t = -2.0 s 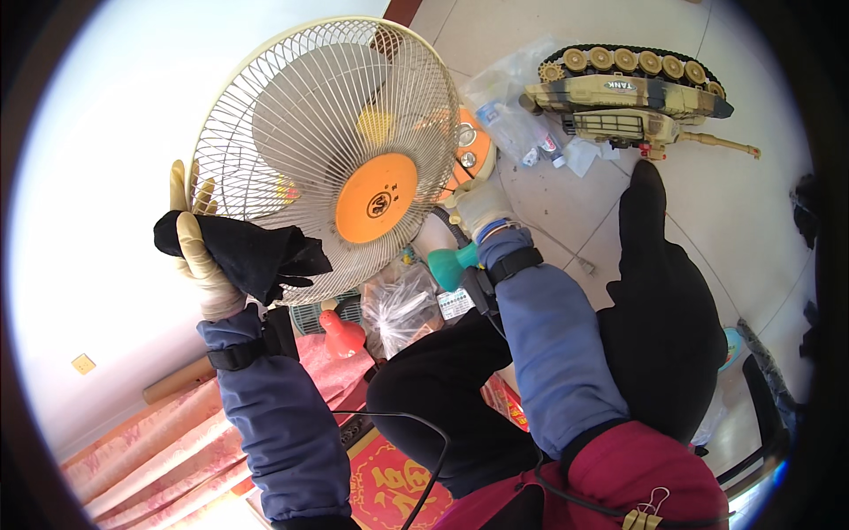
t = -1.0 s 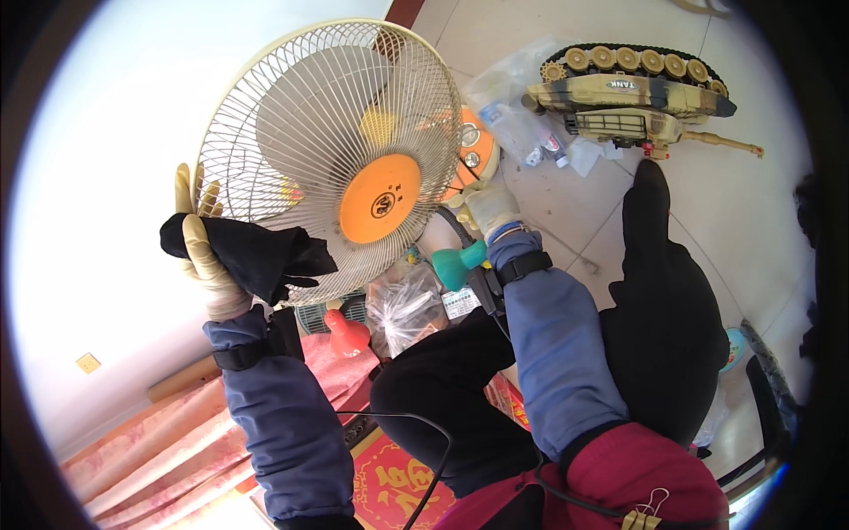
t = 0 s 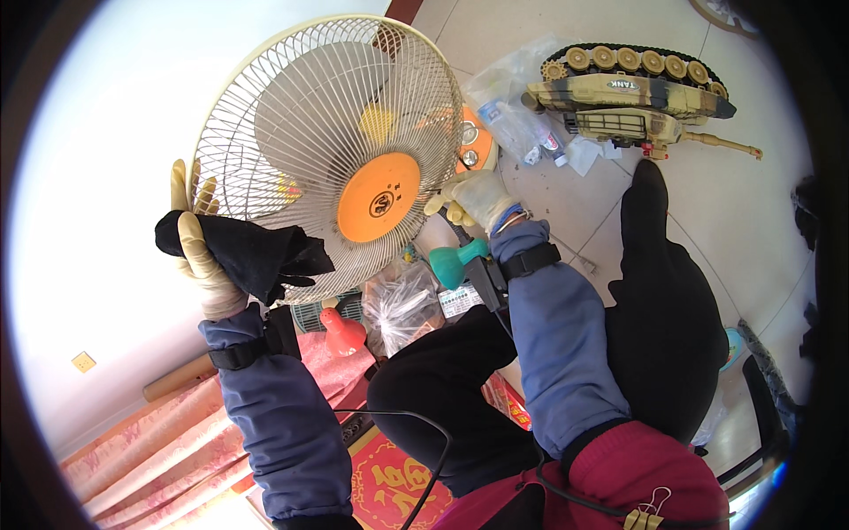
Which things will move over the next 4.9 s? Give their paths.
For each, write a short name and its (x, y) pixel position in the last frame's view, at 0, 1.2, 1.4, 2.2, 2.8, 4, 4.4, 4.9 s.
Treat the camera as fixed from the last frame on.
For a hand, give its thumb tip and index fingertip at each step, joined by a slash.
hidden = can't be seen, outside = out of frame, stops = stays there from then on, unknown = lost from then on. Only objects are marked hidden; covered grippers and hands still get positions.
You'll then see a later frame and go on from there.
right hand: (442, 188)/(439, 193) (464, 189)/(457, 196) (461, 196)/(455, 205) (452, 195)/(436, 205) (462, 197)/(444, 205) (462, 196)/(445, 204) (445, 195)/(437, 207) (449, 193)/(448, 208)

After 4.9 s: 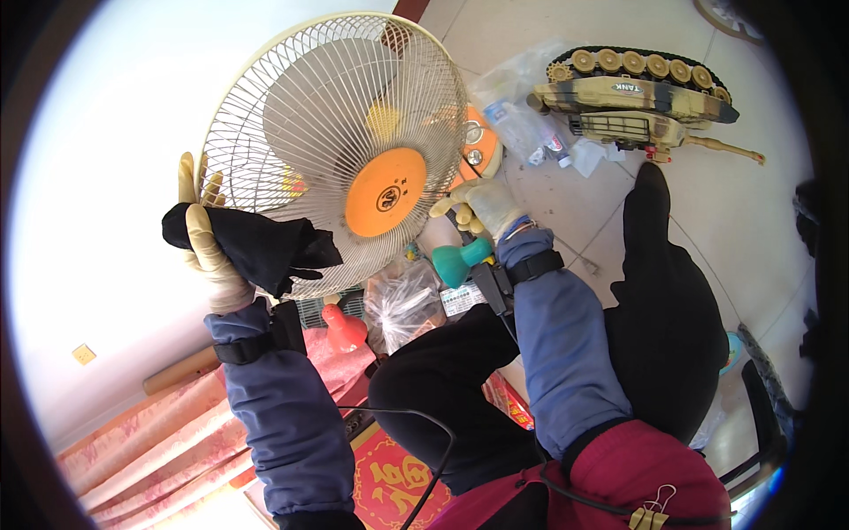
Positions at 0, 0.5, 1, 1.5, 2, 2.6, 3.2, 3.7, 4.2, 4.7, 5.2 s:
thin black wire: (443, 192) hidden hidden hidden hidden (450, 195) (470, 196) (454, 194) (448, 194) (468, 196) (453, 194)
right hand: (454, 192)/(453, 206) (468, 206)/(468, 206) (468, 197)/(459, 206) (452, 197)/(448, 204) (474, 215)/(477, 219) (461, 198)/(450, 203) (474, 211)/(474, 210) (464, 200)/(455, 202) (453, 200)/(447, 206) (467, 203)/(469, 211) (456, 201)/(455, 204)

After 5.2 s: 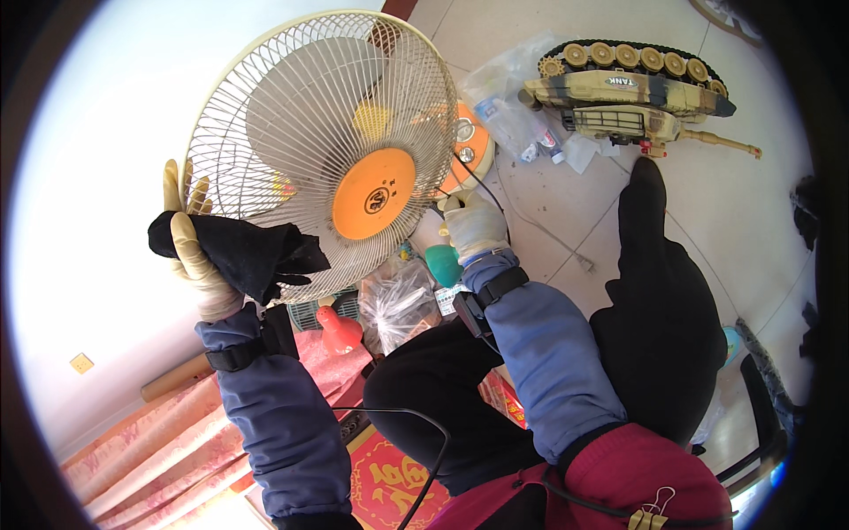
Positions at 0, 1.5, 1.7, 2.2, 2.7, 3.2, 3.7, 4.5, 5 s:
thin black wire: (444, 193) (442, 204) (449, 204) (454, 206) (465, 210) (445, 208) (455, 212) (456, 214) (446, 215)
right hand: (447, 200)/(446, 203) (440, 204)/(445, 211) (450, 211)/(457, 208) (449, 208)/(450, 210) (456, 214)/(460, 215) (440, 213)/(439, 214) (445, 218)/(444, 219) (443, 218)/(443, 222) (437, 219)/(440, 221)

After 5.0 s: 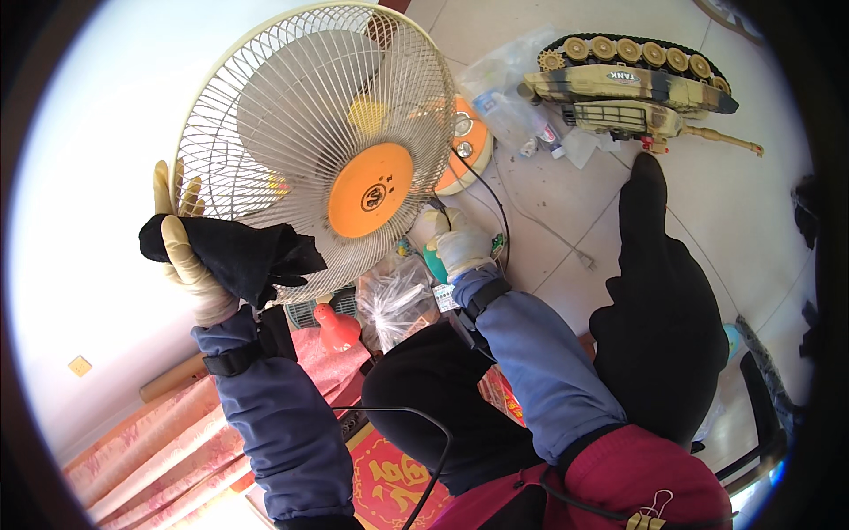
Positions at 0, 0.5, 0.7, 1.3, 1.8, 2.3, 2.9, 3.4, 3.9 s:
black cloth: (236, 256) (236, 255) (235, 255) (236, 255) (236, 254) (236, 254) (236, 255) (237, 252) (258, 238)
thin black wire: (444, 211) (448, 206) (476, 188) (451, 204) (443, 205) (450, 205) (453, 205) hidden hidden
left hand: (162, 220)/(167, 173) (160, 224)/(168, 171) (161, 220)/(166, 170) (161, 220)/(167, 171) (161, 220)/(166, 171) (160, 218)/(164, 170) (159, 219)/(165, 170) (165, 216)/(167, 170) (201, 204)/(187, 168)
right hand: (436, 214)/(438, 217) (445, 204)/(449, 202) (466, 201)/(461, 206) (445, 212)/(441, 217) (437, 208)/(439, 217) (440, 212)/(439, 213) (446, 209)/(438, 216) (473, 235)/(461, 239) (488, 255)/(498, 248)

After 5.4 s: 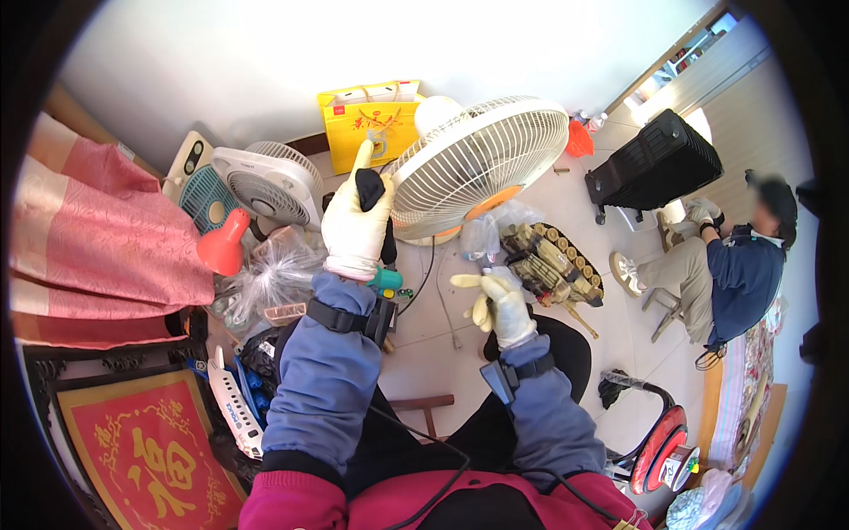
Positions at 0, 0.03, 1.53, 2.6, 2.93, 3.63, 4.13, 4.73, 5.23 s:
thin black wire: hidden hidden (470, 213) (471, 215) (472, 214) (473, 216) (447, 211) stops
left hand: (394, 182)/(367, 147) (397, 184)/(366, 147) (409, 198)/(380, 155) (416, 200)/(380, 157) stops
right hand: (482, 280)/(471, 288) (476, 286)/(476, 293) (478, 221)/(468, 225) (473, 224)/(476, 219) (472, 222)/(475, 214) (470, 220)/(476, 217) (450, 220)/(451, 225) (461, 216)/(454, 226) (460, 212)/(454, 222)

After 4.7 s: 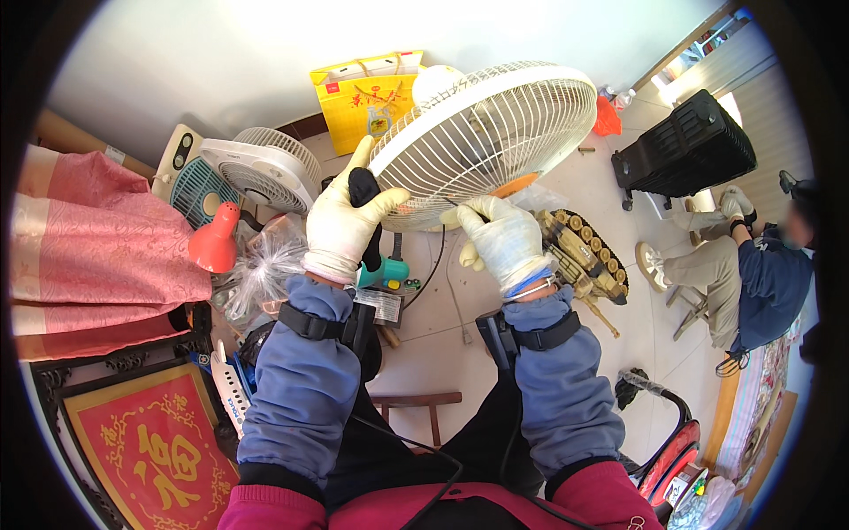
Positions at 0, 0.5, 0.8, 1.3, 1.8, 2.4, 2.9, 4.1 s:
thin black wire: (451, 201) (453, 201) (475, 202) (475, 201) (472, 202) (465, 210) (473, 203) (473, 204)
right hand: (465, 209)/(458, 220) (463, 204)/(458, 215) (479, 205)/(484, 207) (475, 205)/(481, 204) (469, 205)/(479, 204) (471, 212)/(474, 214) stops

